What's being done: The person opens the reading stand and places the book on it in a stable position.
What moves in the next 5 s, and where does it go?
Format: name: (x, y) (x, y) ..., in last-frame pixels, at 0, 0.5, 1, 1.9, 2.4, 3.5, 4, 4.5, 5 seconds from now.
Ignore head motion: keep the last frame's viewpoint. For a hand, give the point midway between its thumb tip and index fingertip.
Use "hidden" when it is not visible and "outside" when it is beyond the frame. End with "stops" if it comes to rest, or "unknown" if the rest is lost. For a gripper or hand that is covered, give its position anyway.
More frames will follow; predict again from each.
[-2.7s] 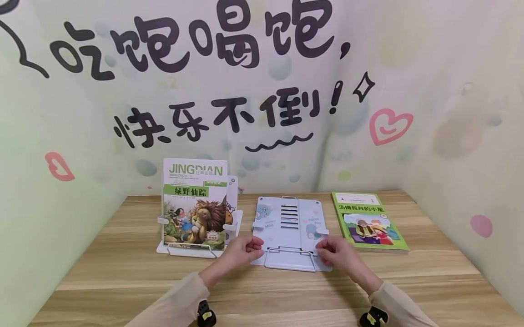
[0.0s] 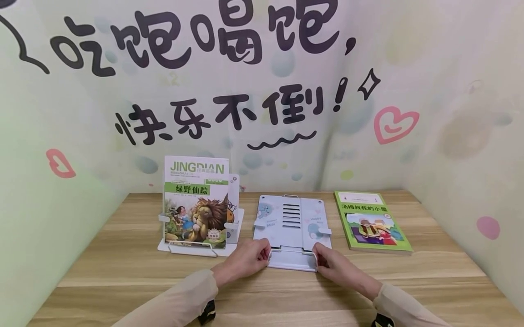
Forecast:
left hand: (266, 260) (265, 261) (269, 260) (264, 204) (260, 208) (260, 213) (258, 208) (260, 204) (260, 203)
right hand: (314, 264) (315, 266) (316, 265) (330, 220) (328, 221) (325, 223) (327, 219) (329, 216) (331, 215)

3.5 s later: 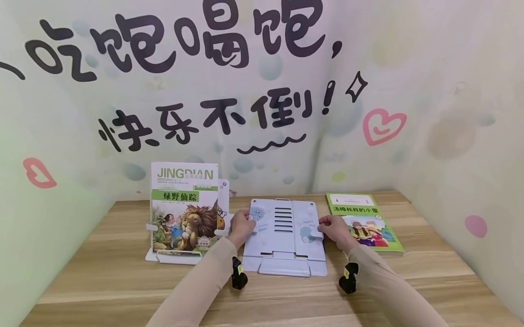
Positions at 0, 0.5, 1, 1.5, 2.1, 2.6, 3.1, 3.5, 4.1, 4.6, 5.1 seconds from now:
left hand: (251, 217) (250, 213) (251, 208) (251, 207) (251, 208) (250, 204) (265, 186) (296, 179) (311, 191) (313, 194) (313, 198)
right hand: (317, 225) (319, 222) (321, 218) (322, 217) (324, 218) (325, 219) (326, 220) (327, 222) (327, 224) (327, 229) (337, 224)

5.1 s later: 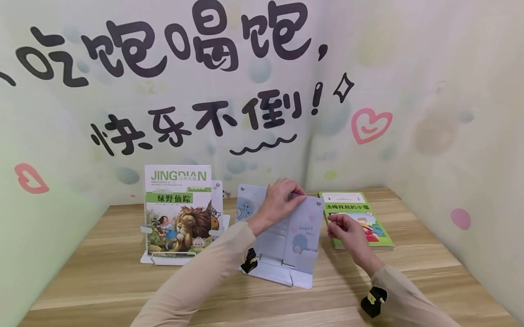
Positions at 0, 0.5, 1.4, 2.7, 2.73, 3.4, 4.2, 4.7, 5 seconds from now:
light blue folding reading stand: (278, 236) (276, 240) (276, 255) (277, 247) (276, 246) (268, 239) stops
left hand: (304, 196) (301, 203) (299, 223) (293, 220) (292, 219) (272, 209) (274, 210) (278, 210) (283, 211)
right hand: (328, 221) (321, 217) (313, 224) (321, 222) (322, 222) (319, 218) (297, 241) (297, 248) (296, 249)

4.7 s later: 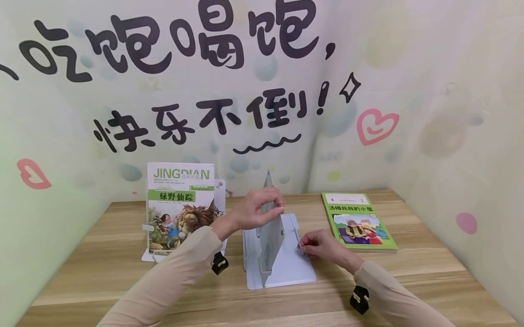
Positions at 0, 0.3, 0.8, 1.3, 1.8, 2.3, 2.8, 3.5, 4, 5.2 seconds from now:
left hand: (282, 211) (287, 212) (290, 212) (292, 212) (295, 213) (298, 213) (298, 214) (300, 215) (279, 177) (271, 186)
right hand: (300, 249) (299, 251) (299, 253) (298, 253) (299, 253) (299, 253) (298, 254) (300, 254) (294, 270) (292, 259)

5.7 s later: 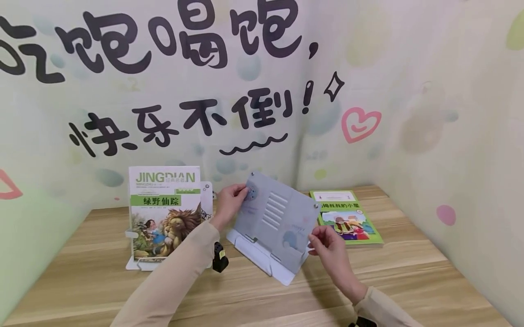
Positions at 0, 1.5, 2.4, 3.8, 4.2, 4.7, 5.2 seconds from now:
light blue folding reading stand: (272, 228) (272, 215) stops
left hand: (247, 187) (235, 199) (235, 200) (238, 196) (293, 231) (321, 242) (322, 238)
right hand: (310, 235) (310, 202) (309, 202) (325, 204) (356, 212) (371, 222) (371, 229)

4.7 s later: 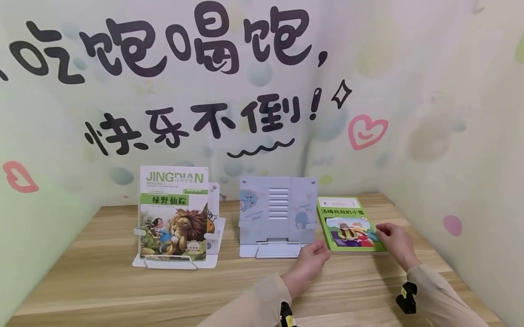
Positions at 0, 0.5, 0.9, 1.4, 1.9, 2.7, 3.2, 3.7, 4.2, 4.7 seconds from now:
green book with two cartoon people: (349, 224) (349, 224) (348, 224) (350, 225) (354, 222) (364, 225) (357, 220) (327, 202) (298, 182) (285, 180)
left hand: (326, 247) (326, 243) (330, 241) (336, 237) (337, 242) (335, 252) (325, 242) (294, 217) (265, 198) (253, 194)
right hand: (376, 229) (377, 236) (376, 237) (378, 240) (378, 241) (381, 231) (381, 227) (351, 207) (323, 189) (310, 187)

